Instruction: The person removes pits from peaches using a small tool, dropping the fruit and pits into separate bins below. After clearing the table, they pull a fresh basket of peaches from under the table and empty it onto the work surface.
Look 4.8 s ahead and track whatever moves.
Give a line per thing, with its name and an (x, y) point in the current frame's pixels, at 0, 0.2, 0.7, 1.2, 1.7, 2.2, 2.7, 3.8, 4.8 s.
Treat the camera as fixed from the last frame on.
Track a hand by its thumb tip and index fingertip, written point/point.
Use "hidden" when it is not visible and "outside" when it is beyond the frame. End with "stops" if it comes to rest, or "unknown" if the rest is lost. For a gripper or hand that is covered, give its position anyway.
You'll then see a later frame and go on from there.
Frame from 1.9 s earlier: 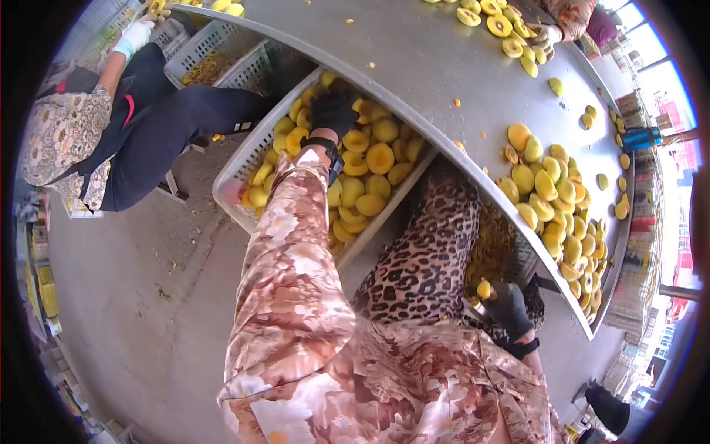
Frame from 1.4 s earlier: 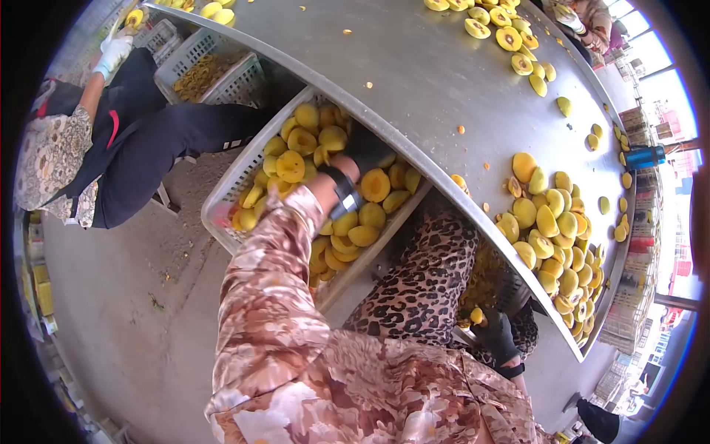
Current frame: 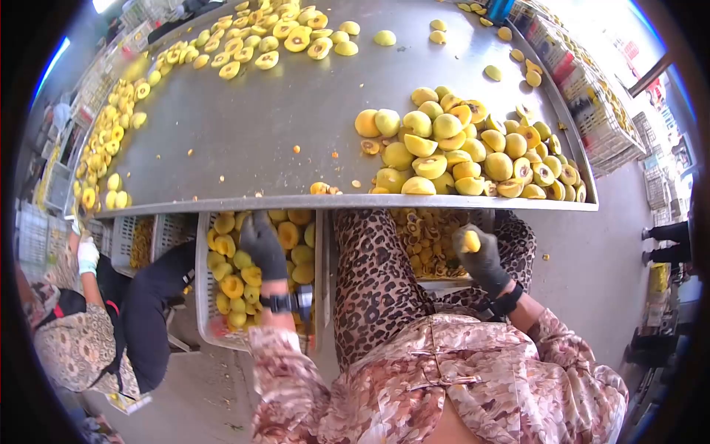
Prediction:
small pitting tool: (470, 241) (456, 256) (501, 235) (491, 223) (501, 233) (495, 239) hidden (472, 259) (489, 227)
orange-yellow peach half: (367, 123) (367, 123) (377, 113) (474, 207) (496, 211) (511, 223) (562, 274) hidden hidden
pale yellow peach half: (387, 122) (387, 122) (387, 122) (387, 122) (387, 122) (387, 122) (387, 122) (387, 122) (470, 192)
left hand: (261, 214)/(261, 211) (313, 173)/(305, 160) (389, 119)/(383, 107) (468, 192)/(478, 180) (488, 187)/(504, 197) (504, 188)/(517, 210) (586, 251)/(570, 252) (348, 178)/(340, 179) (440, 159)/(459, 176)
right hand: (457, 241)/(457, 239) (452, 257)/(461, 258) (502, 244)/(499, 240) (494, 235)/(485, 227) (493, 253)/(499, 243) (494, 251)/(485, 225) (527, 285)/(507, 286) (472, 266)/(479, 267) (492, 236)/(491, 238)

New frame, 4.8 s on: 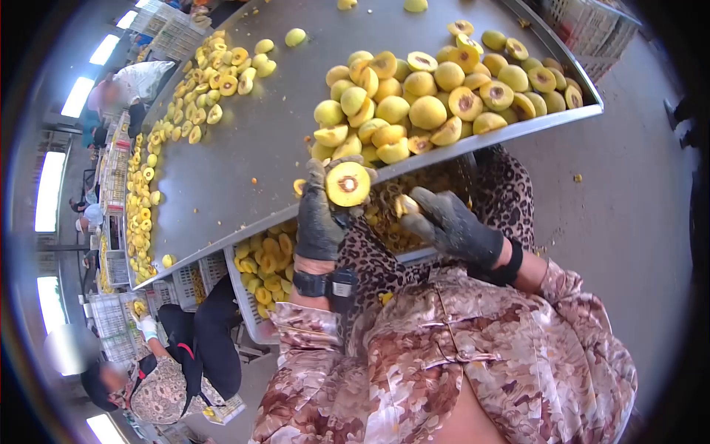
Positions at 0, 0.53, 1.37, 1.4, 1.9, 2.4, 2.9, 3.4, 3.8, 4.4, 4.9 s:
small pitting tool: (404, 204) (399, 224) (377, 239) (381, 239) (379, 253) (357, 248) (431, 216) (459, 244) (482, 186) (442, 148) (435, 188)
pale yellow peach half: (347, 183) (378, 225) (355, 241) (358, 244) (373, 253) (342, 230) hidden hidden hidden hidden hidden
yellow peach half: hidden hidden hidden hidden hidden hidden hidden hidden (367, 69) (384, 160) (415, 171)
left hand: (311, 163)/(353, 161) (345, 191)/(384, 201) (303, 216)/(355, 218) (303, 217)/(358, 218) (312, 226)/(367, 235) (286, 204)/(328, 214) (274, 123)/(271, 110) (365, 80)/(359, 68) (403, 121)/(385, 83) (343, 158)/(371, 137) (380, 167)/(403, 147)
right hand: (406, 215)/(415, 214) (398, 240)/(414, 236) (373, 259)/(356, 231) (373, 260)/(356, 232) (380, 271)/(368, 262) (365, 270)/(339, 255) (439, 218)/(447, 221) (464, 257)/(470, 248) (489, 203)/(494, 188) (438, 167)/(435, 165) (426, 206)/(428, 200)

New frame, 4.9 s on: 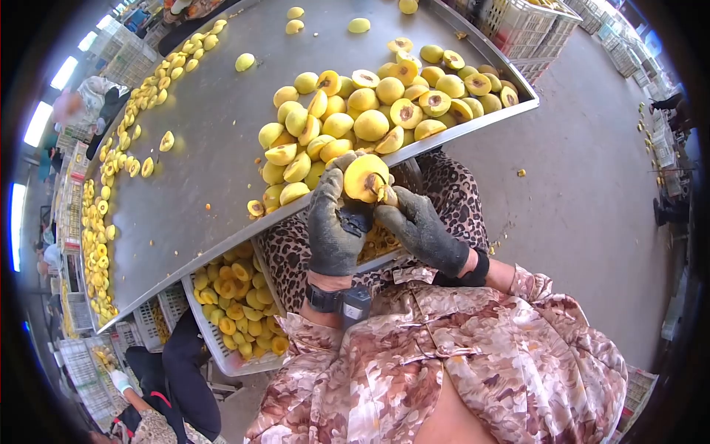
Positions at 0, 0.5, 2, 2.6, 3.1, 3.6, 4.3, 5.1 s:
small pitting tool: (385, 192) (374, 196) (358, 212) (380, 225) (395, 228) (396, 230) (408, 231) (393, 254)
yellow peach half: (365, 178) (357, 184) (340, 207) (359, 225) (370, 215) (365, 212) (406, 216) (398, 246)
left hand: (332, 177)/(352, 157) (317, 179)/(346, 160) (303, 200)/(335, 190) (327, 211)/(353, 203) (362, 195)/(370, 182) (343, 204)/(338, 187) (358, 186)/(399, 193) (374, 214)/(388, 223)
right hand: (379, 209)/(379, 205) (367, 214)/(375, 210) (361, 224)/(369, 223) (386, 241)/(392, 229) (396, 241)/(401, 236) (396, 247)/(406, 237) (400, 250)/(385, 229) (389, 268)/(371, 268)

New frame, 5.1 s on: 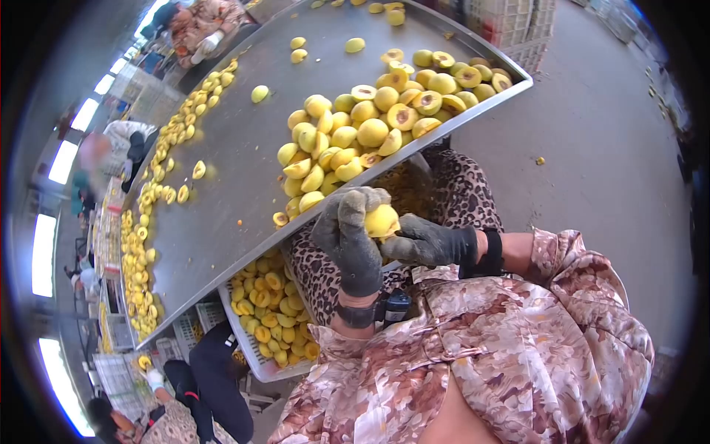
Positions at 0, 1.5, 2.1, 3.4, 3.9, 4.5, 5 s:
small pitting tool: (389, 236) (393, 120) (398, 147) (411, 204) (399, 126) (395, 146) (399, 223)
yellow peach half: hidden (374, 116) (392, 118) hidden hidden hidden hidden
golden peach half: (394, 80) (394, 80) (394, 80) (394, 80) (362, 94) (388, 123) (304, 216)
left hand: (353, 194)/(371, 203) (375, 113)/(367, 98) (362, 99)/(387, 106) (382, 83)/(379, 58) (362, 90)/(361, 79) (364, 110)/(381, 111) (271, 196)/(300, 201)
right hand: (383, 248)/(372, 253) (390, 128)/(387, 131) (391, 158)/(379, 158) (412, 210)/(422, 209) (398, 138)/(394, 139) (390, 158)/(383, 151) (408, 228)/(414, 221)

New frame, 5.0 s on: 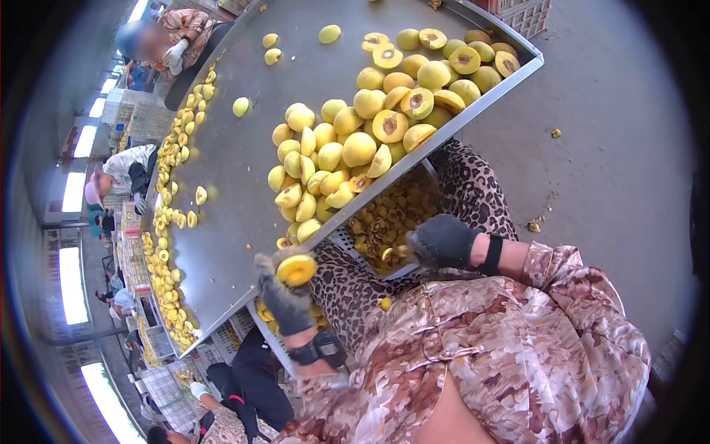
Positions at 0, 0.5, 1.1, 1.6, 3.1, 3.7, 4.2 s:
small pitting tool: (397, 252) (425, 202) (376, 167) (380, 208) (363, 183) (376, 235) (389, 239)
yellow peach half: (358, 149) (357, 155) (354, 165) (365, 191) hidden hidden hidden
yellow peach half: hidden hidden hidden hidden (342, 176) (370, 219) hidden
left hand: (261, 258)/(290, 253) (394, 129)/(379, 119) (354, 164)/(350, 144) (319, 172)/(359, 177) (311, 181)/(332, 152) (335, 187)/(367, 201) (304, 185)/(291, 159)
right hand: (407, 257)/(414, 247) (427, 211)/(437, 210) (378, 192)/(371, 176) (375, 223)/(363, 203) (363, 202)/(359, 196) (373, 248)/(357, 238) (390, 242)/(405, 241)

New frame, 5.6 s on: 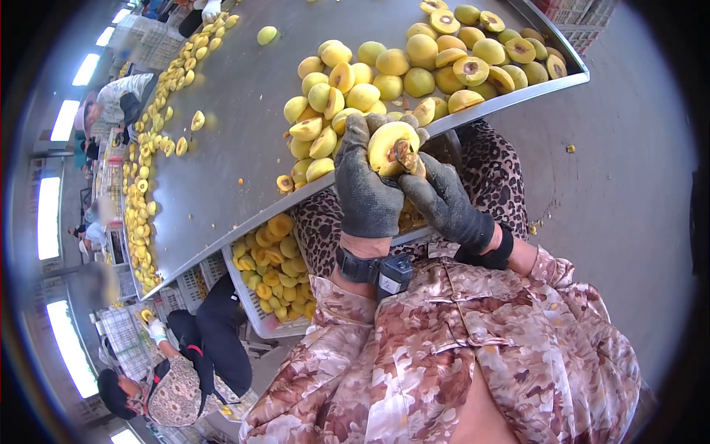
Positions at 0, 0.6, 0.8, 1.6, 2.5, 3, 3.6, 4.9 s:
small pitting tool: (410, 161) (381, 201) (391, 207) (418, 223) (490, 163) (443, 121) (450, 151) (446, 212)
yellow peach half: (392, 149) (352, 194) (330, 242) hidden hidden hidden hidden hidden
yellow peach half: hidden hidden hidden hidden (419, 28) (428, 107) (446, 119) hidden
left hand: (350, 121)/(386, 122) (315, 157)/(351, 169) (293, 194)/(332, 215) (291, 235)/(285, 234) (425, 31)/(424, 14) (419, 100)/(425, 83) (406, 100)/(431, 97) (350, 86)/(365, 56)
right hand: (404, 179)/(399, 167) (381, 222)/(374, 220) (364, 250)/(347, 226) (422, 228)/(435, 222) (487, 175)/(488, 174) (439, 141)/(429, 133) (434, 172)/(414, 159) (440, 226)/(450, 217)

